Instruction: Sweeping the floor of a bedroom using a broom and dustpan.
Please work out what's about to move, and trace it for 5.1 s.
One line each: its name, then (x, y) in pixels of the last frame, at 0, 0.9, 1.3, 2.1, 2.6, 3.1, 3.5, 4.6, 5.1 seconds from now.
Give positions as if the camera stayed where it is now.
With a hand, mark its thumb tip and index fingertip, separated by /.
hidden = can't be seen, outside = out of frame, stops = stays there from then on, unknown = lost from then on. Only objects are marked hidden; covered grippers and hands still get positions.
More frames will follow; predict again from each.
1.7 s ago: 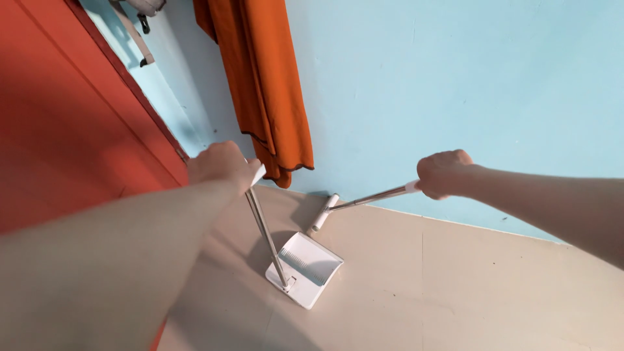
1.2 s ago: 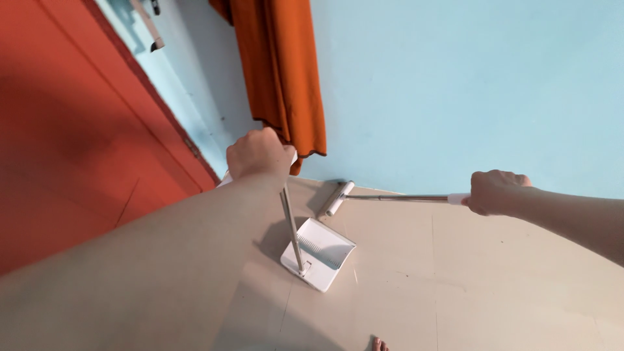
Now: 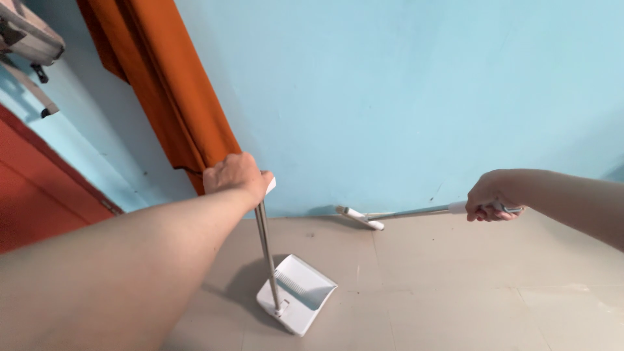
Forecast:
white long-handled dustpan: (294, 294) (306, 295) (309, 295) (309, 293) (309, 291) (317, 299) (311, 294) (323, 292) (326, 291)
white broom with metal handle: (414, 213) (388, 219) (376, 221) (385, 188) (355, 217) (368, 209) (376, 202) (360, 195) (353, 215)
left hand: (264, 178)/(250, 184) (284, 192)/(277, 203) (288, 188)/(282, 198) (284, 191)/(280, 204) (288, 189)/(282, 194) (307, 186)/(290, 198) (296, 204)/(298, 209) (311, 197)/(309, 195) (312, 200)/(311, 195)
right hand: (471, 219)/(479, 217) (442, 207)/(434, 206) (421, 195)/(416, 194) (430, 162)/(432, 151) (389, 202)/(385, 196) (400, 184)/(413, 158) (427, 192)/(411, 188) (404, 184)/(398, 183) (396, 204)/(388, 196)

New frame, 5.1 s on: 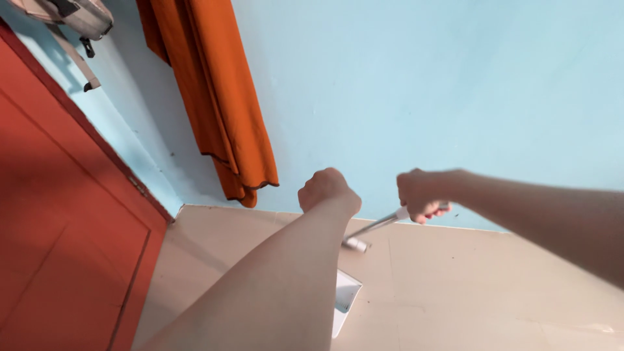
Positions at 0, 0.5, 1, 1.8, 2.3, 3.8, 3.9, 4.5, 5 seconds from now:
white long-handled dustpan: (344, 298) (341, 301) (340, 301) (342, 301) (329, 291) (272, 298) (272, 298) (277, 300) (282, 297)
white broom with metal handle: (378, 224) (375, 233) (375, 219) (363, 224) (362, 224) (381, 224) (377, 227) (388, 228) (438, 247)
left hand: (341, 204)/(340, 199) (341, 200)/(336, 197) (348, 202)/(341, 199) (347, 202)/(341, 199) (336, 191)/(332, 193) (221, 182)/(202, 183) (220, 183)/(202, 187) (215, 186)/(193, 189) (218, 183)/(197, 186)
right hand: (426, 219)/(418, 210) (421, 202)/(421, 199) (422, 227)/(413, 225) (410, 204)/(409, 201) (404, 233)/(381, 224) (424, 228)/(420, 226) (424, 230)/(422, 229) (435, 217)/(470, 207) (489, 249)/(487, 242)

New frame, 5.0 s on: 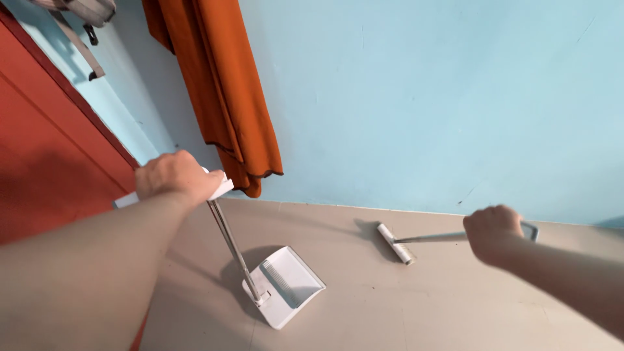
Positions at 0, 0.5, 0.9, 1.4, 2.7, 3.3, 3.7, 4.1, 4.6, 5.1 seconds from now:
white long-handled dustpan: (280, 287) (275, 286) (269, 285) (276, 278) (274, 276) (271, 279) (273, 278) (264, 279) (255, 275) (258, 272)
white broom with metal handle: (437, 238) (395, 240) (357, 249) (402, 197) (389, 223) (359, 229) (391, 207) (380, 217) (358, 228) (360, 176)
left hand: (214, 174)/(194, 176) (217, 173)/(200, 177) (224, 172)/(205, 177) (223, 174)/(205, 181) (221, 172)/(202, 180) (220, 174)/(202, 179) (225, 172)/(206, 179) (222, 172)/(205, 180) (227, 170)/(213, 176) (197, 183)/(186, 193)
right hand: (488, 240)/(486, 233) (428, 240)/(457, 215) (412, 247)/(439, 220) (473, 197)/(469, 188) (427, 226)/(446, 219) (419, 221)/(445, 206) (438, 203)/(441, 195) (432, 215)/(426, 209) (443, 200)/(439, 198) (417, 147)/(412, 141)

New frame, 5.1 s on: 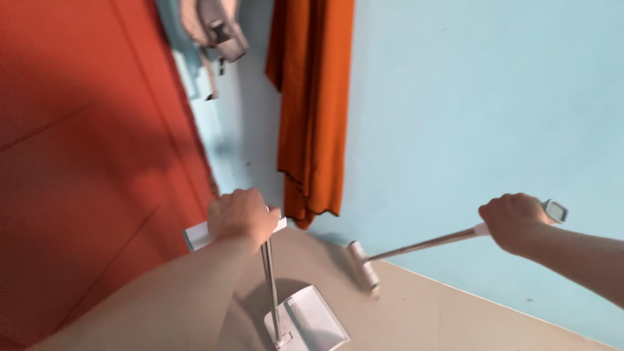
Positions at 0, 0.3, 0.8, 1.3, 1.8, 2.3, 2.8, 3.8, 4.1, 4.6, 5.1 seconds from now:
white long-handled dustpan: (303, 323) (275, 330) (262, 333) (247, 332) (195, 311) (190, 319) (176, 303) (183, 295) (181, 294) (183, 302) (189, 292)
white broom with metal handle: (427, 244) (401, 244) (358, 251) (341, 232) (331, 207) (290, 224) (273, 228) (245, 203) (241, 204) (252, 223) (269, 183)
left hand: (270, 213)/(256, 220) (231, 215)/(213, 223) (210, 217)/(193, 225) (163, 227)/(143, 243) (110, 224)/(95, 241) (116, 214)/(101, 226) (123, 198)/(107, 207) (116, 214)/(109, 228) (110, 217)/(108, 230) (120, 207)/(110, 219) (120, 205)/(108, 219)
right hand: (506, 231)/(500, 223) (460, 232)/(449, 223) (419, 217)/(415, 216) (406, 202)/(403, 189) (378, 199)/(369, 193) (334, 192)/(331, 180) (329, 190)/(331, 175) (287, 184)/(283, 182) (285, 182)/(273, 181) (295, 197)/(307, 181) (311, 159)/(310, 161)

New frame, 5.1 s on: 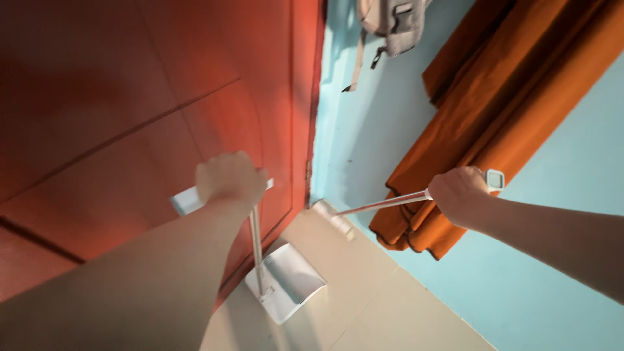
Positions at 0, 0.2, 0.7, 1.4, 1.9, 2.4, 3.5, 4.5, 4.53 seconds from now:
white long-handled dustpan: (283, 283) (284, 278) (283, 275) (278, 289) (319, 295) outside outside outside outside
white broom with metal handle: (388, 203) (389, 214) (397, 233) (375, 261) (488, 319) outside outside outside outside
left hand: (258, 171)/(242, 179) (261, 170)/(244, 176) (262, 170)/(248, 180) (272, 165)/(255, 167) (339, 165)/(321, 164) (478, 247)/(458, 240) (466, 247)/(435, 240) (538, 303)/(503, 288) (538, 305)/(505, 289)
right hand: (451, 200)/(447, 201) (443, 228)/(437, 214) (445, 243)/(454, 238) (457, 267)/(473, 259) outside outside outside outside outside

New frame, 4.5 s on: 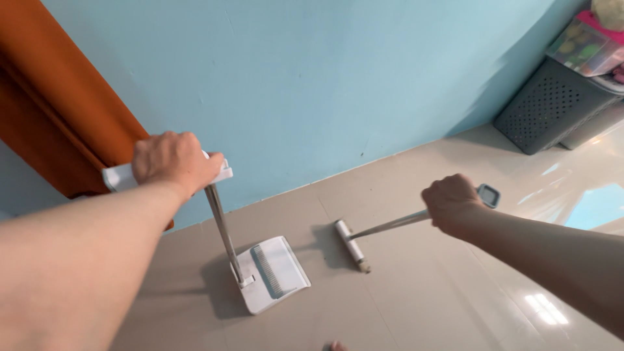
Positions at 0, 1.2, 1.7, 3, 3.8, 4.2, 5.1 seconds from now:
white long-handled dustpan: (267, 275) (260, 269) (264, 273) (389, 169) (386, 152) stops
white broom with metal handle: (393, 224) (339, 214) (361, 218) (491, 147) (471, 130) (459, 131) (458, 129)
left hand: (209, 158)/(191, 171) (213, 170)/(196, 188) (216, 170)/(200, 182) (357, 76)/(343, 84) (364, 68)/(353, 73) (362, 65)/(354, 72) (371, 68)/(361, 76)
right hand: (435, 224)/(441, 207) (400, 184)/(409, 170) (430, 192)/(427, 184) (550, 141)/(546, 141) (520, 131)/(517, 130) (499, 128)/(498, 126) (516, 118)/(540, 107)

